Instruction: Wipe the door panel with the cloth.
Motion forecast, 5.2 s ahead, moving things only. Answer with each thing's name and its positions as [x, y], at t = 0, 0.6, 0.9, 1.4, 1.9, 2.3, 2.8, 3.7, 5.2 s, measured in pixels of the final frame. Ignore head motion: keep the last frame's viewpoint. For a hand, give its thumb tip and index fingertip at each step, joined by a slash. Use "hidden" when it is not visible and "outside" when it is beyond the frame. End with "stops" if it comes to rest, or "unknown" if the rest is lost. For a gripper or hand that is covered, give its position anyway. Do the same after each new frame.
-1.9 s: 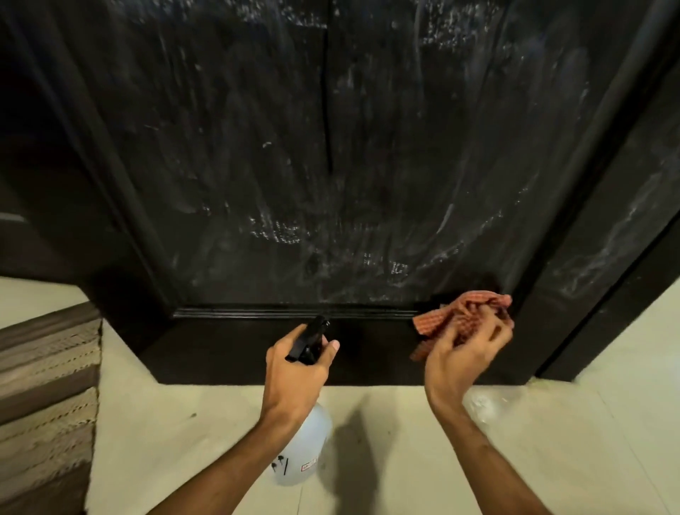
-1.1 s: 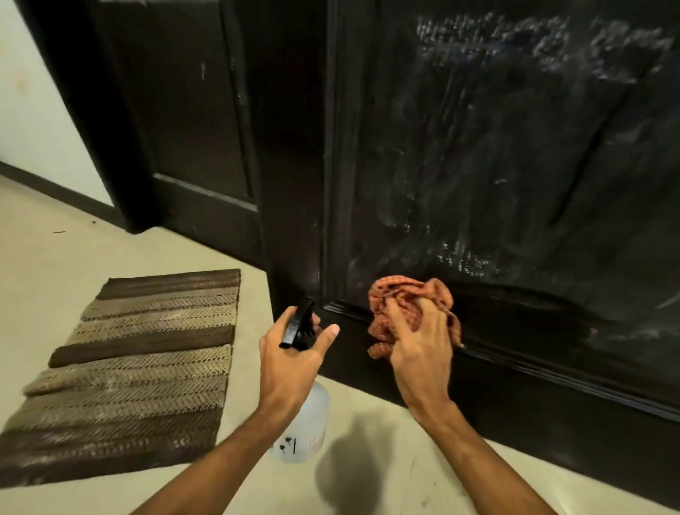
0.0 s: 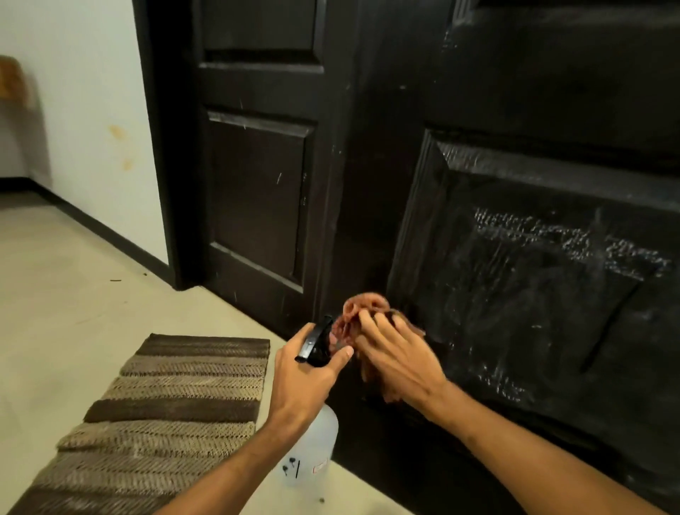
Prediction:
orange checkered cloth: [367, 329] [337, 225] [373, 144] [507, 190] [643, 177] outside outside outside outside
white spray bottle with black nozzle: [308, 414] [279, 368] [284, 327] [401, 286] [496, 285] [664, 299] outside outside outside
left hand: [353, 348]/[335, 331] [315, 299]/[303, 294] [328, 260]/[315, 257] [455, 213]/[441, 207] [553, 204]/[535, 198] outside outside outside outside
right hand: [377, 357]/[362, 325] [341, 257]/[323, 217] [378, 184]/[366, 143] [491, 230]/[512, 176] [637, 216]/[647, 143] outside outside outside outside

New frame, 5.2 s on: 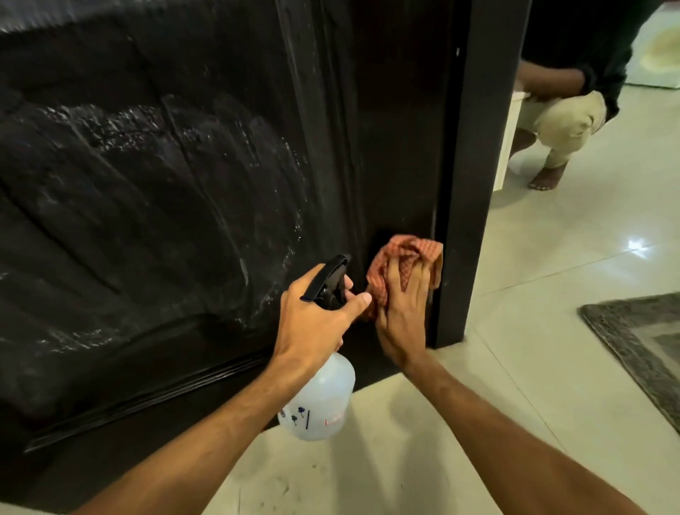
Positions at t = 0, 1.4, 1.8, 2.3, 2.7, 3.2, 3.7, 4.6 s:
orange checkered cloth: [402, 268] [405, 281] [403, 275] [397, 286] [378, 254] [259, 221] [287, 231] [342, 264]
white spray bottle with black nozzle: [318, 370] [315, 387] [303, 398] [289, 409] [240, 412] [53, 440] [81, 426] [295, 411]
left hand: [364, 293]/[350, 289] [356, 319]/[344, 319] [343, 326]/[331, 326] [329, 333]/[316, 332] [285, 331]/[268, 334] [111, 324]/[90, 336] [118, 309]/[100, 320] [268, 327]/[253, 333]
right hand: [374, 289]/[398, 249] [383, 304]/[393, 263] [389, 299]/[392, 259] [393, 300]/[390, 267] [381, 272]/[362, 244] [285, 271]/[226, 225] [354, 265]/[262, 221] [401, 292]/[336, 269]

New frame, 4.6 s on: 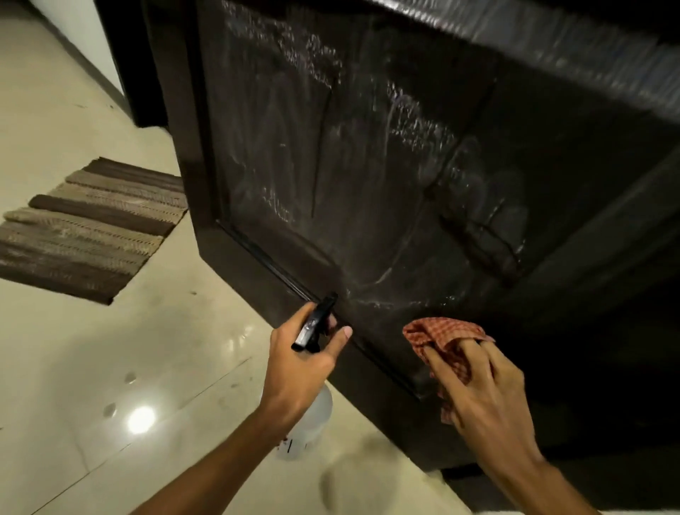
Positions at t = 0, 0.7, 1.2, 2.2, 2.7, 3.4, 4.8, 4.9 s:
orange checkered cloth: [446, 348] [445, 272] [393, 337] [491, 393] [489, 398] [543, 266] [455, 162] [468, 129]
white spray bottle with black nozzle: [302, 393] [323, 411] [312, 424] [360, 510] [341, 504] [322, 457] [233, 401] [231, 396]
left hand: [348, 328]/[337, 319] [373, 346]/[360, 351] [365, 350]/[350, 346] [412, 456]/[401, 451] [392, 446]/[381, 440] [389, 385]/[372, 385] [312, 301]/[289, 304] [312, 297]/[286, 294]
right hand: [459, 423]/[436, 348] [439, 342]/[435, 281] [405, 365]/[384, 318] [491, 435]/[482, 391] [477, 446]/[483, 394] [502, 326]/[532, 261] [444, 227]/[446, 136] [431, 204]/[438, 118]

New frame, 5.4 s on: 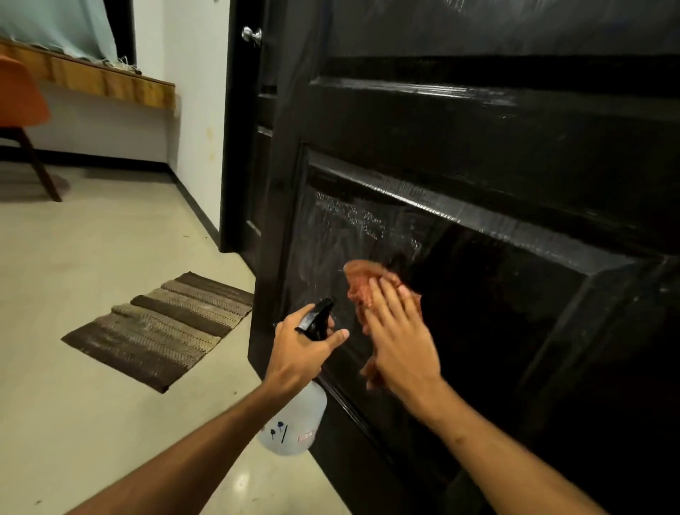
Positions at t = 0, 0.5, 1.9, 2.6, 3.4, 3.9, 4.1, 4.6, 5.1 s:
orange checkered cloth: [377, 303] [372, 246] [306, 247] [322, 309] [333, 323] [365, 360] [376, 359] [408, 446] [424, 476]
white spray bottle with black nozzle: [294, 395] [287, 310] [233, 324] [237, 339] [259, 344] [275, 375] [277, 389] [293, 408] [317, 436]
left hand: [349, 328]/[334, 322] [334, 265]/[324, 261] [272, 290]/[261, 288] [279, 303]/[270, 300] [300, 305]/[297, 301] [318, 344]/[310, 340] [322, 356]/[314, 351] [345, 375]/[337, 368] [374, 405]/[366, 396]
right hand: [360, 354]/[365, 289] [370, 281]/[367, 240] [297, 278]/[302, 244] [330, 344]/[313, 294] [340, 344]/[330, 309] [374, 391]/[359, 345] [378, 392]/[372, 349] [422, 489]/[403, 432] outside/[425, 473]

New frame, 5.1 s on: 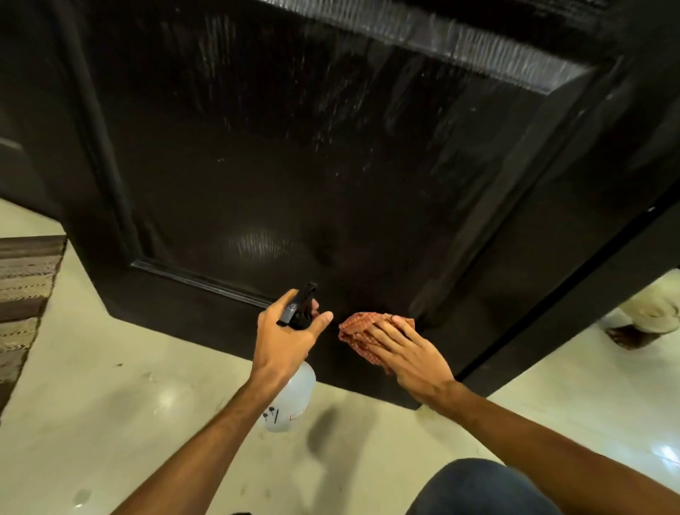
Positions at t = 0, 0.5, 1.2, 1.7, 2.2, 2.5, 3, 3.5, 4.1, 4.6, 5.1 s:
orange checkered cloth: [372, 334] [383, 344] [492, 161] [387, 151] [243, 127] [180, 123] [73, 33] [131, 233] [132, 226] [148, 286] [142, 269]
white spray bottle with black nozzle: [287, 374] [280, 378] [352, 301] [285, 271] [164, 240] [95, 240] [5, 186] [20, 308] [18, 321] [61, 364] [98, 364]
left hand: [330, 312]/[317, 308] [323, 316]/[311, 316] [409, 235]/[393, 233] [335, 182]/[317, 185] [222, 128]/[189, 130] [147, 126]/[110, 125] [37, 68]/outside [46, 211]/[20, 215] [41, 223]/[13, 225] [88, 286]/[71, 287] [124, 286]/[96, 278]
right hand: [402, 371]/[373, 332] [408, 368]/[377, 335] [481, 185]/[502, 128] [378, 201]/[370, 139] [258, 160]/[227, 98] [192, 162]/[152, 101] [66, 65]/outside [144, 254]/[102, 227] [137, 238]/[96, 208] [160, 302]/[118, 280] [160, 284]/[109, 257]

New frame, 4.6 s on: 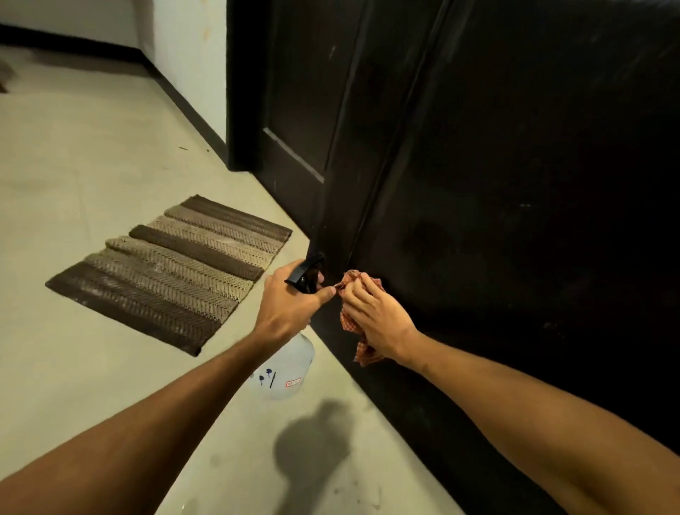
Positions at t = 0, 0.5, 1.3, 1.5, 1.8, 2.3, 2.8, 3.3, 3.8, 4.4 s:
orange checkered cloth: [359, 308] [368, 291] [441, 378] [469, 410] [506, 452] outside [451, 448] [377, 340] [403, 409] outside
white spray bottle with black nozzle: [285, 344] [306, 361] [355, 423] [366, 430] [386, 458] [420, 470] [366, 478] [339, 449] [315, 451] [455, 511]
left hand: [333, 286]/[322, 282] [360, 301]/[339, 282] [418, 366]/[404, 355] [426, 380]/[414, 371] [448, 407]/[436, 397] [484, 423]/[472, 411] [423, 423]/[411, 413] [390, 396]/[380, 382] [365, 392]/[356, 384] [535, 462]/[520, 446]
right hand: [361, 327]/[341, 291] [374, 312]/[352, 269] [454, 433]/[435, 365] [494, 474]/[483, 414] [533, 485]/[508, 458] outside [463, 480]/[440, 441] [388, 404]/[378, 347] [416, 435]/[400, 400] outside

